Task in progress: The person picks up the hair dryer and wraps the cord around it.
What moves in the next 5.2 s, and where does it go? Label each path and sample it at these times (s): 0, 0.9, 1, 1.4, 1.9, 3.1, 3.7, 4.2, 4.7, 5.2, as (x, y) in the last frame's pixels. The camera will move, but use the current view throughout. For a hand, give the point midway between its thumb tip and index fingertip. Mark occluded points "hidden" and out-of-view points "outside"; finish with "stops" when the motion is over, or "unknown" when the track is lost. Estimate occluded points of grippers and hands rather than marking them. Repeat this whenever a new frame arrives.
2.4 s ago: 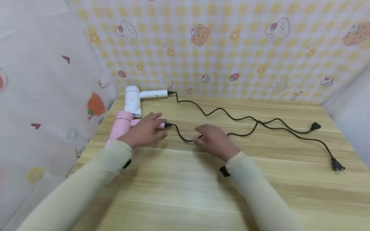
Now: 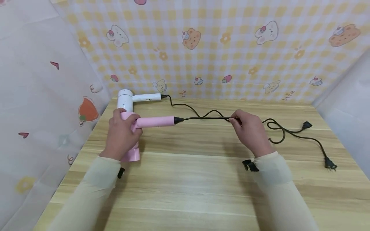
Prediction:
pink hair dryer with black cord: (140, 123) (162, 127) (164, 128) (169, 132) (169, 132) (166, 131) stops
left hand: (136, 124) (158, 129) (160, 131) (165, 134) stops
right hand: (228, 120) (204, 137) (204, 133) (207, 120) (208, 115) (203, 134) (207, 147) (209, 152) (207, 146) (203, 137)

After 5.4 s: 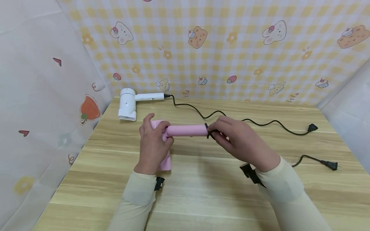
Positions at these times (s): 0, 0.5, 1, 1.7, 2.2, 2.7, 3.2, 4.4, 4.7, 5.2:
right hand: (209, 134) (208, 125) (208, 123) (208, 124) (208, 131) (211, 140) (207, 142) (217, 156) (215, 152) (212, 142)

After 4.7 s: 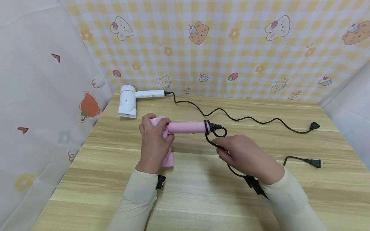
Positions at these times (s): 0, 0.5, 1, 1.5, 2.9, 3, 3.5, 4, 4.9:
right hand: (215, 150) (213, 140) (211, 127) (210, 125) (209, 126) (208, 127) (208, 140) (208, 148) (209, 152)

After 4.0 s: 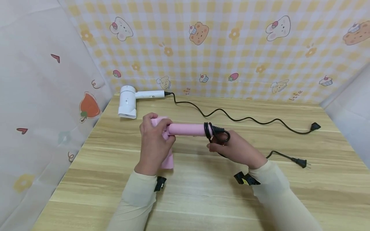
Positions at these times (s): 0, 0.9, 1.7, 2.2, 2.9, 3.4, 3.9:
right hand: (208, 149) (209, 153) (215, 146) (212, 132) (210, 120) (210, 119) (208, 126)

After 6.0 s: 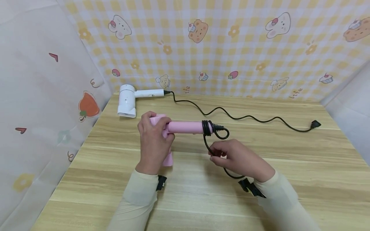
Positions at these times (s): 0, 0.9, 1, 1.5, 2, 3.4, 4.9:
right hand: (209, 160) (211, 150) (211, 149) (210, 139) (209, 132) (209, 118) (206, 139)

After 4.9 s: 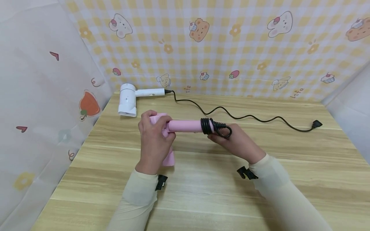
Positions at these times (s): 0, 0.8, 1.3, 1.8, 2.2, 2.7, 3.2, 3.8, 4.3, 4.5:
pink hair dryer with black cord: (172, 126) (170, 125) (170, 125) (169, 124) (170, 125) (172, 126) (173, 126) (177, 129) stops
left hand: (170, 128) (168, 127) (169, 126) (167, 126) (168, 127) (169, 127) (170, 127) (174, 130) (176, 130) (177, 131)
right hand: (207, 139) (206, 142) (211, 149) (209, 145) (210, 141) (208, 132) (208, 122) (209, 120) (212, 124) (212, 129)

